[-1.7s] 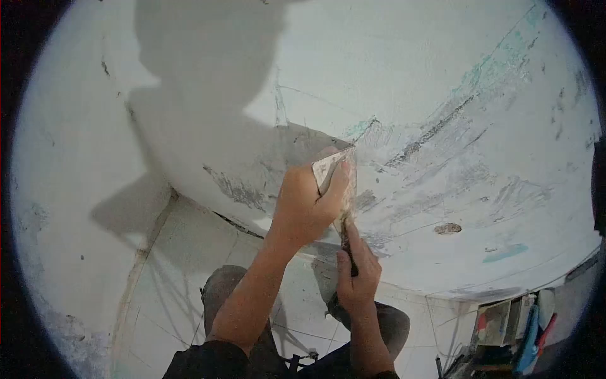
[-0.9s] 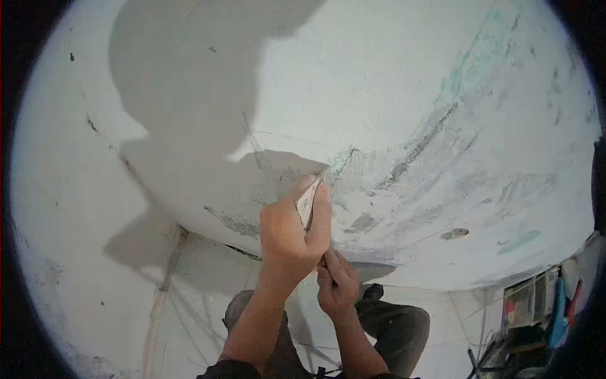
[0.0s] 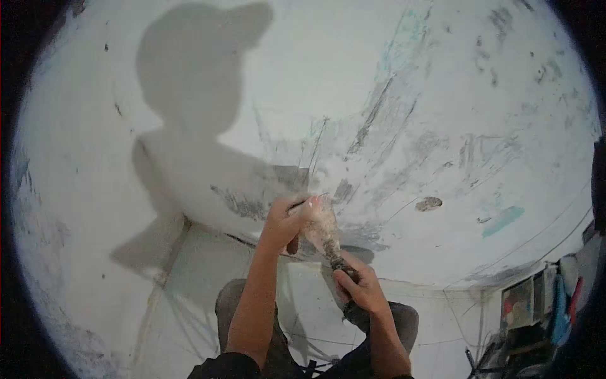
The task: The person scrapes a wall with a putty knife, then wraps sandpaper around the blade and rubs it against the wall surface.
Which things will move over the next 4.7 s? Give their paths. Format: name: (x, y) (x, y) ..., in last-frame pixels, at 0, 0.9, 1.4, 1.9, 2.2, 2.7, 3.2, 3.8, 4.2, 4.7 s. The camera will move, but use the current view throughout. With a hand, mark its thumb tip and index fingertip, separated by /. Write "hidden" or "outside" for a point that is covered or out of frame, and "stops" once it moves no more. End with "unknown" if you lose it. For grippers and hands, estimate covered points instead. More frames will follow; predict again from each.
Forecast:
metal putty knife with black handle: (328, 242) (381, 229) (345, 210) (322, 206) (334, 203) (354, 218) (455, 258) (408, 264) (421, 269) (414, 265)
reddish-brown sandpaper: (293, 245) (301, 205) (301, 205) (292, 195) (296, 197) (301, 202) (334, 239) (333, 244) (336, 248) (337, 253)
left hand: (314, 198)/(315, 205) (316, 197)/(323, 185) (315, 195)/(310, 161) (316, 185)/(309, 153) (329, 193)/(325, 161) (338, 198)/(335, 176) (317, 224)/(314, 197) (320, 226)/(323, 214) (324, 230)/(324, 221) (327, 231)/(327, 222)
right hand: (335, 271)/(334, 249) (380, 261)/(393, 240) (335, 248)/(352, 222) (322, 240)/(327, 216) (341, 243)/(341, 224) (352, 248)/(363, 228) (425, 250)/(420, 246) (385, 260)/(371, 250) (394, 264)/(384, 255) (388, 259)/(378, 263)

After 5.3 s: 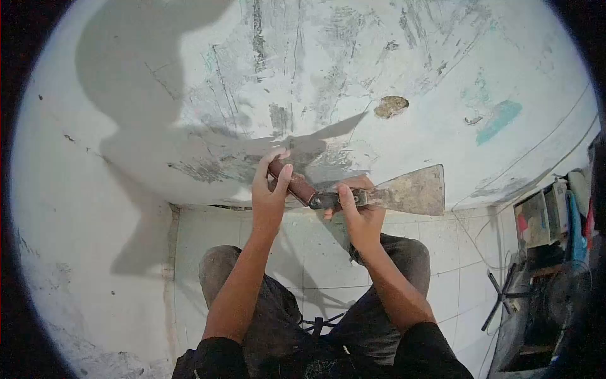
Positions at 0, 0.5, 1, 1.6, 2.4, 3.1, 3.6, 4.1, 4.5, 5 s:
metal putty knife with black handle: (390, 196) (389, 192) (410, 197) (394, 212) (368, 211) (372, 208) (393, 197) (376, 197) (353, 180) (366, 180)
reddish-brown sandpaper: (295, 185) (295, 180) (301, 178) (296, 182) (287, 196) (291, 191) (277, 177) (297, 184) (309, 185) (317, 203)
left hand: (287, 165)/(285, 154) (303, 177)/(288, 148) (304, 180)/(296, 160) (302, 176)/(298, 169) (303, 184)/(288, 177) (299, 180)/(290, 168) (283, 166)/(264, 145) (298, 179)/(294, 174) (312, 182)/(302, 175) (311, 191)/(314, 191)
right hand: (340, 189)/(340, 188) (356, 179)/(348, 180) (389, 176)/(374, 171) (345, 193)/(348, 182) (323, 209)/(321, 207) (327, 204)/(327, 203) (357, 187)/(355, 185) (337, 197)/(329, 193) (327, 199)/(331, 191) (345, 199)/(340, 193)

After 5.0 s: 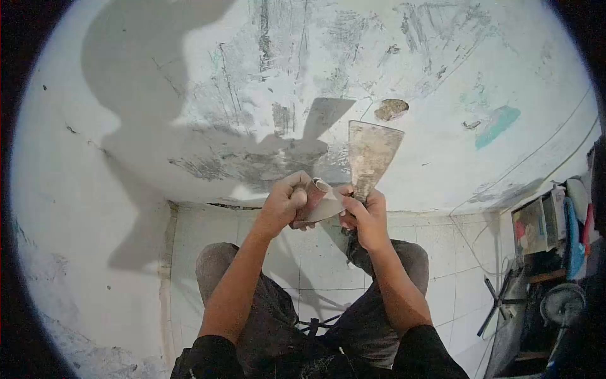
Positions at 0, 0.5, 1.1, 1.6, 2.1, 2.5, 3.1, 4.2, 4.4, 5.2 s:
metal putty knife with black handle: (365, 180) (373, 179) (375, 180) (414, 174) (365, 182) (365, 181) (358, 180) (361, 190) (363, 188) (380, 182)
reddish-brown sandpaper: (316, 202) (318, 196) (320, 194) (321, 209) (331, 212) (334, 218) (334, 218) (331, 209) (333, 206) (341, 194)
left hand: (311, 190)/(313, 190) (303, 177)/(305, 160) (313, 183)/(297, 160) (316, 197)/(309, 184) (322, 197)/(322, 185) (324, 203)/(328, 198) (330, 207)/(336, 206) (330, 211)/(332, 186) (332, 212)/(330, 186) (329, 212)/(323, 206)
right hand: (344, 198)/(339, 192) (352, 194)/(350, 191) (362, 193)/(357, 194) (401, 170)/(380, 167) (354, 179)/(345, 178) (354, 184)/(342, 183) (345, 184)/(328, 190) (339, 206)/(336, 183) (340, 204)/(338, 185) (359, 192)/(359, 175)

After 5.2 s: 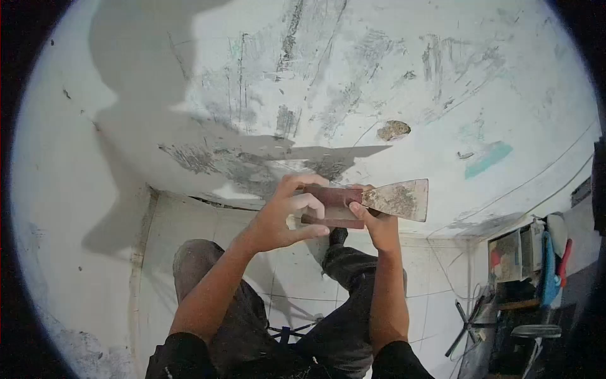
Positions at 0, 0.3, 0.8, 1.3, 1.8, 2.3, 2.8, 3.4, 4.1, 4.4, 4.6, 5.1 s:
metal putty knife with black handle: (374, 199) (370, 201) (372, 202) (358, 204) (345, 203) (358, 202) (356, 212) (311, 177) (268, 160) (272, 162) (276, 163) (286, 164)
reddish-brown sandpaper: (336, 206) (335, 208) (329, 213) (321, 209) (313, 216) (325, 219) (335, 233) (311, 220) (291, 203) (298, 203) (302, 202) (304, 203)
left hand: (324, 222)/(318, 215) (316, 207)/(312, 199) (312, 197)/(308, 198) (304, 200)/(309, 189) (323, 235)/(316, 226) (329, 232)/(317, 221) (347, 247)/(350, 242) (317, 200)/(324, 201) (286, 183)/(294, 180) (308, 190)/(305, 184) (311, 198)/(305, 187) (313, 198)/(306, 187)
right hand: (352, 206)/(354, 190) (352, 208)/(355, 195) (360, 203)/(350, 200) (335, 213)/(344, 202) (324, 219)/(330, 205) (381, 193)/(354, 178) (378, 193)/(344, 194) (342, 205)/(335, 186) (307, 241)/(302, 214) (321, 232)/(317, 218) (324, 236)/(322, 210) (315, 241)/(313, 215)

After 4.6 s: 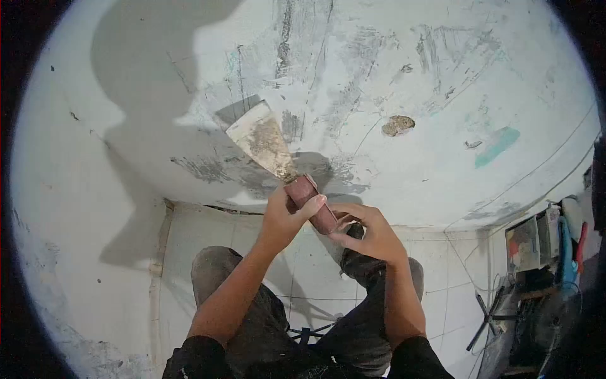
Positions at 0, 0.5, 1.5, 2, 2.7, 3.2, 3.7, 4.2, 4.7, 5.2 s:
metal putty knife with black handle: (283, 168) (293, 168) (298, 168) (312, 172) (292, 164) (295, 158) (345, 172) (372, 198) (389, 201) (362, 198)
reddish-brown sandpaper: (312, 204) (314, 205) (314, 200) (330, 202) (317, 200) (307, 195) (328, 209) (342, 212) (358, 223) (347, 223)
left hand: (319, 199)/(313, 189) (322, 199)/(314, 189) (320, 206)/(314, 179) (339, 215)/(336, 194) (321, 206)/(313, 179) (307, 201)/(304, 188) (322, 225)/(320, 197) (335, 219)/(342, 210) (344, 228)/(358, 210) (303, 207)/(306, 190)
right hand: (335, 235)/(331, 210) (326, 241)/(324, 216) (330, 215)/(324, 214) (347, 206)/(344, 198) (333, 220)/(328, 207) (327, 226)/(320, 211) (324, 226)/(329, 217) (334, 236)/(332, 189) (349, 222)/(341, 223) (339, 218)/(335, 232)

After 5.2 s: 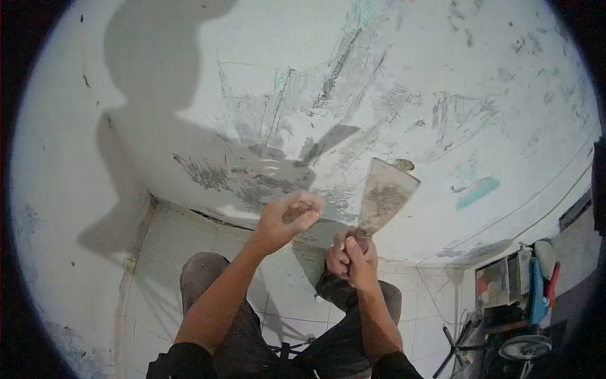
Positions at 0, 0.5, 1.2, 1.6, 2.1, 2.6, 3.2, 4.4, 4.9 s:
metal putty knife with black handle: (369, 224) (331, 217) (306, 166) (297, 155) (297, 159) (295, 153) (299, 149) (297, 141) (299, 141)
reddish-brown sandpaper: (354, 244) (328, 245) (307, 205) (295, 191) (293, 193) (290, 187) (293, 181) (290, 173) (293, 173)
left hand: (320, 225)/(321, 211) (337, 233)/(339, 242) (292, 162)/(311, 166) (278, 100)/(290, 111) (277, 105)/(289, 120) (276, 99)/(288, 118) (281, 93)/(290, 111) (279, 89)/(289, 113) (281, 86)/(293, 109)
right hand: (349, 239)/(342, 251) (318, 240)/(317, 245) (304, 209)/(298, 211) (290, 193)/(284, 191) (289, 187)/(283, 184) (283, 185)/(276, 183) (289, 179)/(281, 175) (283, 174)/(276, 169) (287, 173)/(280, 174)

